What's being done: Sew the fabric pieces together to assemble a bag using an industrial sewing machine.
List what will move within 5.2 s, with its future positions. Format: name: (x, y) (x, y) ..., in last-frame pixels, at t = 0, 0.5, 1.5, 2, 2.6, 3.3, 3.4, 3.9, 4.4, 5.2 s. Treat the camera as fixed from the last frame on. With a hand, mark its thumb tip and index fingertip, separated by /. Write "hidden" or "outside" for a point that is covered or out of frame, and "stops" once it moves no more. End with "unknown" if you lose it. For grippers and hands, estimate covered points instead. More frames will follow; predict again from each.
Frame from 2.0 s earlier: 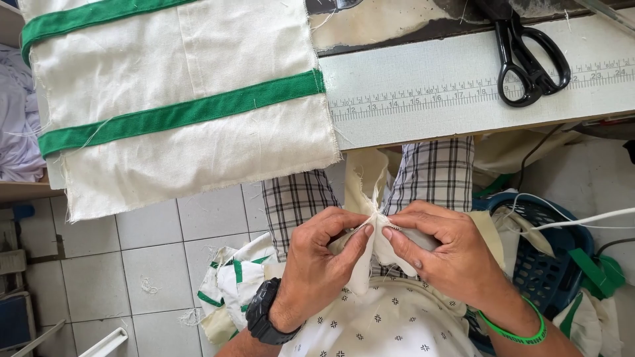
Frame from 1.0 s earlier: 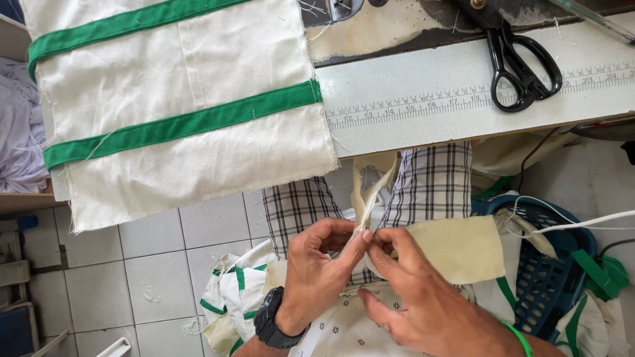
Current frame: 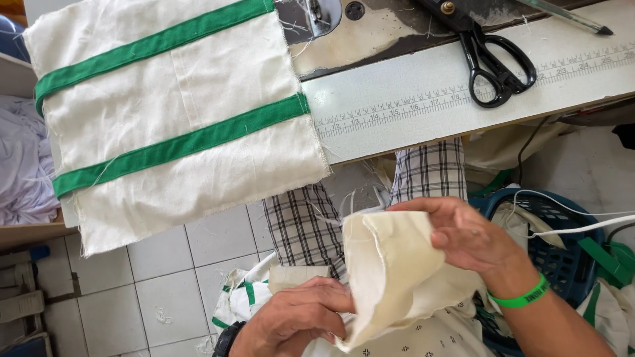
cream fabric strip: (397, 268) (384, 240) (414, 268) (406, 256) (380, 260) (368, 248) (365, 247) (360, 259) (364, 266) (353, 242)
left hand: (324, 324)/(339, 337) (309, 250)/(313, 243) (323, 282)/(323, 278) (326, 269)/(321, 257) (379, 278)/(344, 201) (307, 233)/(308, 231) (309, 240)/(303, 235) (359, 304)/(294, 203) (349, 226)/(342, 222) (350, 166)/(350, 167)
right hand: (433, 238)/(390, 212) (423, 221)/(422, 187) (464, 214)/(468, 179) (483, 197)/(482, 178) (406, 217)/(396, 207) (405, 223)/(404, 181) (405, 217)/(410, 188) (392, 218)/(391, 215) (387, 229)/(377, 208) (364, 205)/(369, 201)

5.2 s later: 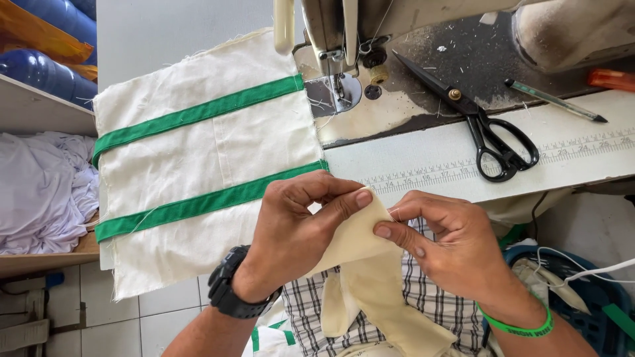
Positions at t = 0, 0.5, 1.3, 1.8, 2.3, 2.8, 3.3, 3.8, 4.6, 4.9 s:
cream fabric strip: (369, 263) (346, 266) (322, 264) (322, 268) (323, 270) (321, 268) (323, 270) (333, 257) (328, 248) (326, 250)
black tailor's scissors: (478, 122) (473, 124) (411, 238) (396, 231) (400, 231) (451, 145) (458, 107) (449, 116) stops
left hand: (368, 195)/(367, 196) (355, 209)/(352, 208) (315, 207)/(316, 202) (319, 216)/(322, 206) (319, 216)/(323, 207) (321, 212)/(321, 207) (327, 217)/(324, 216) (321, 196)/(301, 209) (280, 181)/(266, 184) (276, 183)/(263, 189)
right hand: (379, 231)/(383, 228) (486, 174)/(490, 132) (439, 302)/(434, 226) (418, 285)/(418, 219) (425, 288)/(421, 221) (442, 198)/(467, 151) (465, 152)/(467, 117) (371, 250)/(370, 211) (372, 237)/(373, 233) (353, 246)/(364, 224)

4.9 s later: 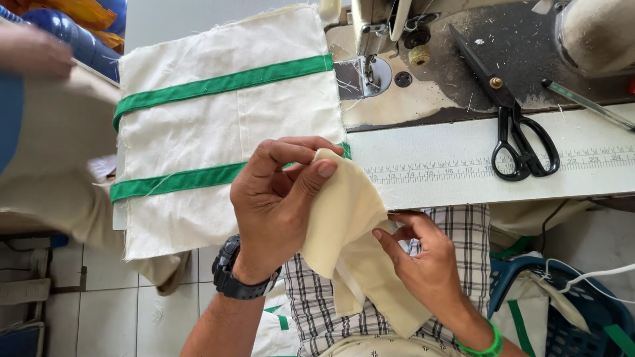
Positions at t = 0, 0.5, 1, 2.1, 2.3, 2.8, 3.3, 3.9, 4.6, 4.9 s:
cream fabric strip: (357, 238) (373, 232) (383, 245) (245, 225) (294, 171) (307, 149) (313, 152) (320, 171) (324, 166) (336, 170)
left hand: (327, 162)/(313, 166) (303, 170)/(289, 182) (327, 195)/(306, 207) (35, 104)/(63, 114) outside/(238, 9) (285, 76)/(267, 54) (293, 104)/(283, 72) (338, 130)/(336, 125) (333, 118)/(331, 117) (339, 127)/(342, 118)
right hand: (378, 238)/(390, 218) (464, 261)/(470, 254) (465, 252)/(455, 237) (390, 292)/(380, 280) (353, 262)/(354, 245) (348, 243)/(349, 220) (349, 248)/(356, 254) (350, 246)/(356, 252) (360, 241)/(358, 250) (360, 239)/(359, 241)

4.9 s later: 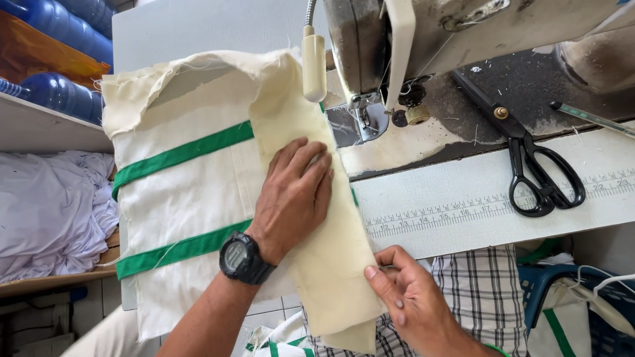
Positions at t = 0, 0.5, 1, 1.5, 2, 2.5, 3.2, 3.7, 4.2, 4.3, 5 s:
cream fabric strip: (332, 208) (331, 181) (331, 177) (333, 155) (331, 161) (324, 173) (338, 164) (324, 172) (317, 174) (320, 173) (323, 167)
white bag panel with green straps: (230, 193) (237, 164) (241, 160) stops
left hand: (329, 168)/(330, 157) (355, 187)/(336, 157) (354, 203)/(341, 160) (358, 207)/(360, 202) (358, 218)/(364, 212) (361, 219)/(365, 216) (347, 221)/(357, 200) (346, 224)/(367, 218) (340, 224)/(365, 220) (342, 225)/(367, 220) (346, 221)/(361, 217)
right hand: (367, 274)/(366, 276) (375, 280)/(381, 252) (348, 292)/(346, 267) (343, 318)/(324, 252) (371, 342)/(347, 275) (413, 343)/(394, 306) (330, 306)/(300, 277) outside/(394, 336) (431, 337)/(402, 327) (418, 339)/(413, 339) (375, 293)/(378, 292)

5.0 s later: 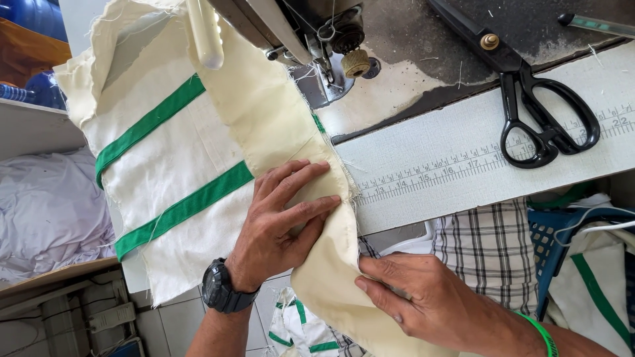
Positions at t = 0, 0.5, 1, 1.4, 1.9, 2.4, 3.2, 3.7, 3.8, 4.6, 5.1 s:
cream fabric strip: (288, 149) (286, 146) (305, 171) (311, 180) (289, 145) (292, 146) (278, 143) (297, 146) (296, 145) (297, 146) (291, 147)
left hand: (322, 207)/(338, 202) (326, 197)/(333, 184) (294, 132)/(298, 107) (314, 156)/(328, 116) (329, 195)/(340, 190) (340, 178)/(339, 179) (303, 177)/(310, 186) (332, 172)/(338, 175) (334, 173)/(340, 174) (343, 166)/(332, 180) (340, 164)/(332, 176)
right hand: (359, 284)/(364, 283) (377, 250)/(369, 220) (361, 258)/(354, 227) (364, 255)/(354, 226) (370, 252)/(345, 231) (359, 242)/(350, 208) (369, 258)/(333, 244) (358, 257)/(353, 220) (358, 257)/(353, 220) (360, 254)/(353, 219) (360, 262)/(353, 223)

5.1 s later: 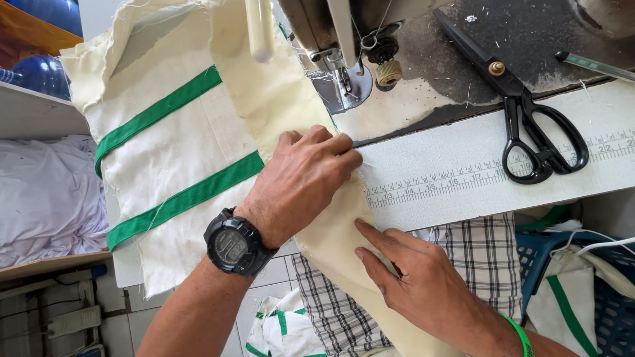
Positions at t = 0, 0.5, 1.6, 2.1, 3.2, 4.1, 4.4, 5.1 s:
cream fabric strip: (303, 144) (283, 133) (296, 150) (299, 150) (305, 161) (301, 155) stops
white bag panel with green straps: (215, 140) (211, 155) (226, 180) (230, 184) stops
left hand: (347, 164)/(339, 175) (341, 170)/(341, 142) (246, 61)/(232, 71) (254, 62)/(232, 61) (318, 131)/(302, 106) (227, 86)/(205, 62) (243, 82)/(228, 65) (330, 152)/(310, 118)
right hand: (361, 258)/(356, 220) (360, 216)/(351, 191) (359, 244)/(368, 240) (358, 247)/(367, 245) (353, 249)/(370, 250) (358, 246)/(374, 251) (357, 246)/(374, 252) (354, 260)/(370, 258)

